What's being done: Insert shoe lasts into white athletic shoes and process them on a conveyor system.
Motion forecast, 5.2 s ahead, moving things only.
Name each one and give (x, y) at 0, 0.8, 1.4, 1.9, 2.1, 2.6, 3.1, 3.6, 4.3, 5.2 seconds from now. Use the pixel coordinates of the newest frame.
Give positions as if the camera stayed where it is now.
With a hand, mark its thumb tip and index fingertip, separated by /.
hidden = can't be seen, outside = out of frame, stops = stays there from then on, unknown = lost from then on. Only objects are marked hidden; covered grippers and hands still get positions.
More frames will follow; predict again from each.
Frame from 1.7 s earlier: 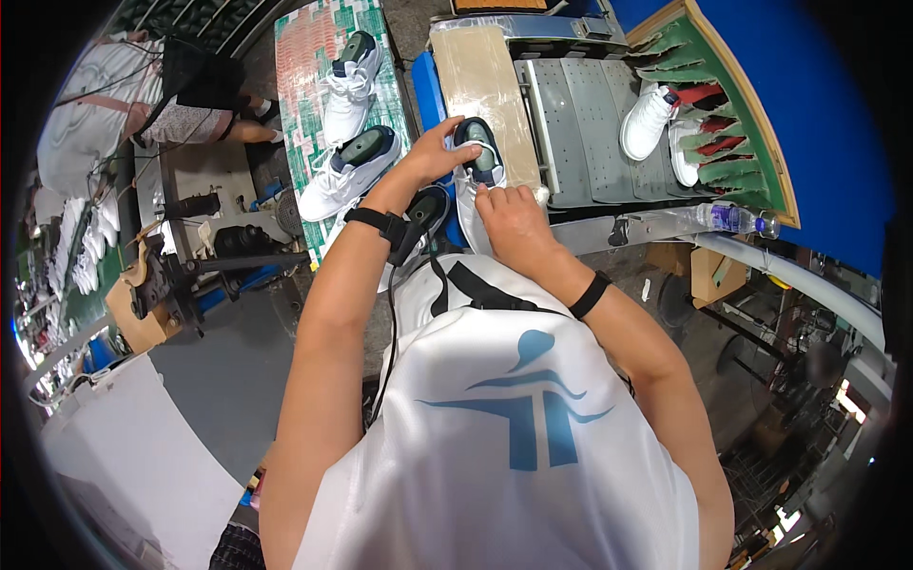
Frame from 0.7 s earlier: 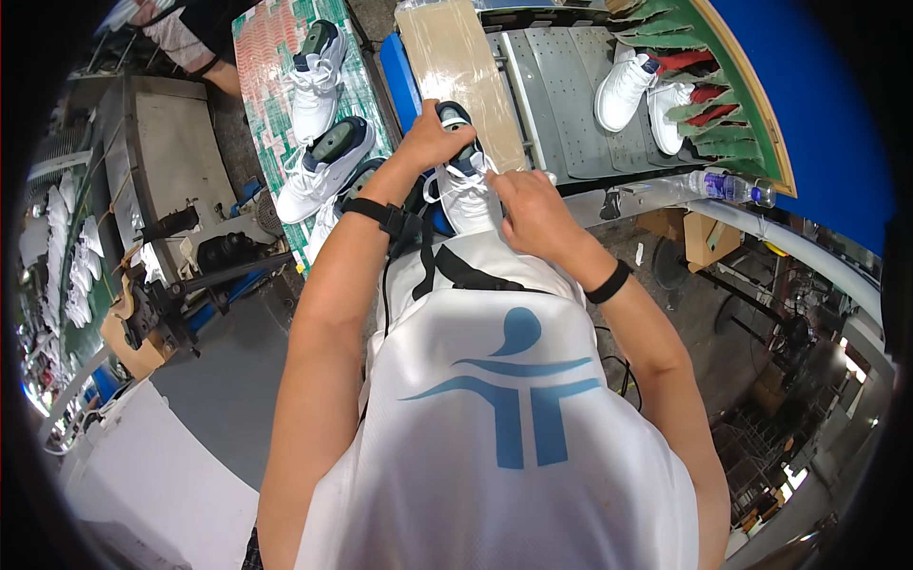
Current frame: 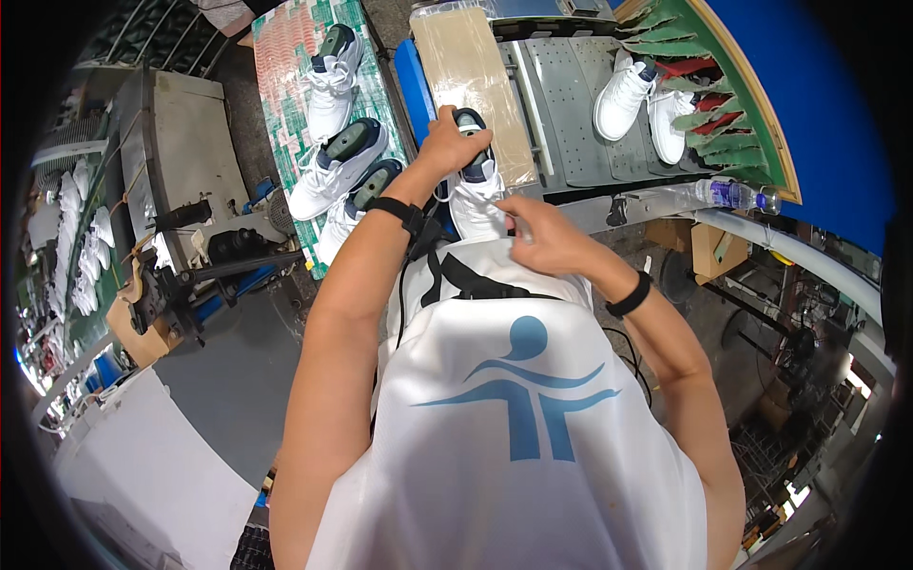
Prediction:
white sneaker with green last: (476, 180) (495, 146) (447, 36) stops
white sneaker with green last: (625, 97) (625, 97) (625, 97) (617, 93) (569, 112) (487, 185) (479, 171) (481, 176) (484, 186) (482, 176)
small white-handled metal tool: (514, 225) (541, 238) (568, 268) (617, 277) (609, 250) (551, 205) hidden hidden (562, 202) (528, 206)
left hand: (489, 138)/(443, 117) (502, 184)/(470, 135) (501, 74)/(488, 23) (614, 100)/(602, 88) (553, 127)/(541, 108) (483, 212)/(471, 194) (495, 150)/(484, 111) (495, 159)/(484, 116) (501, 147)/(469, 111) (497, 148)/(468, 113)
right hand: (517, 243)/(501, 214) (536, 255)/(539, 229) (559, 275)/(568, 253) (609, 288)/(619, 266) (604, 261)/(610, 239) (513, 238)/(502, 196) (472, 234)/(472, 203) (490, 236)/(479, 208) (524, 228)/(514, 190) (492, 239)/(474, 212)

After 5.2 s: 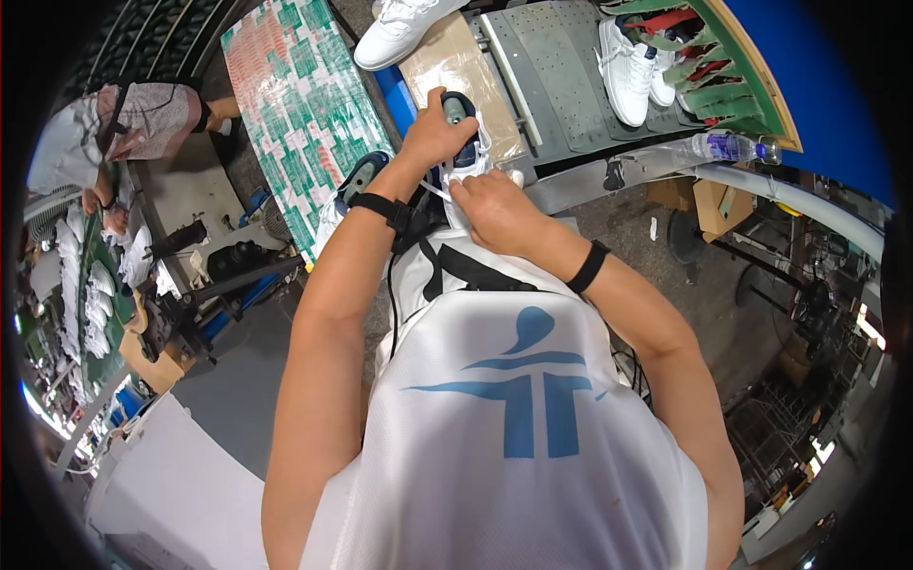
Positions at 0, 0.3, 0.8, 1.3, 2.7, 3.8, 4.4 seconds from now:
white sneaker with green last: (462, 154) (465, 164) (449, 73) (420, 65) stops
white sneaker with green last: (626, 74) (626, 74) (626, 74) (604, 64) (462, 167) stops
small white-handled metal tool: (514, 178) (547, 196) (558, 210) (622, 205) (528, 174) (517, 174) (517, 238)
left hand: (473, 123)/(439, 92) (478, 147)/(414, 111) (455, 84)/(435, 41) (621, 83)/(589, 45) (461, 139)/(441, 102) (467, 130)/(448, 98) (463, 130)/(440, 98)
right hand: (481, 217)/(458, 193) (538, 204)/(537, 172) (553, 225)/(553, 198) (618, 222)/(620, 198) (486, 212)/(470, 184) (484, 221)/(465, 197) (532, 259)/(497, 237)

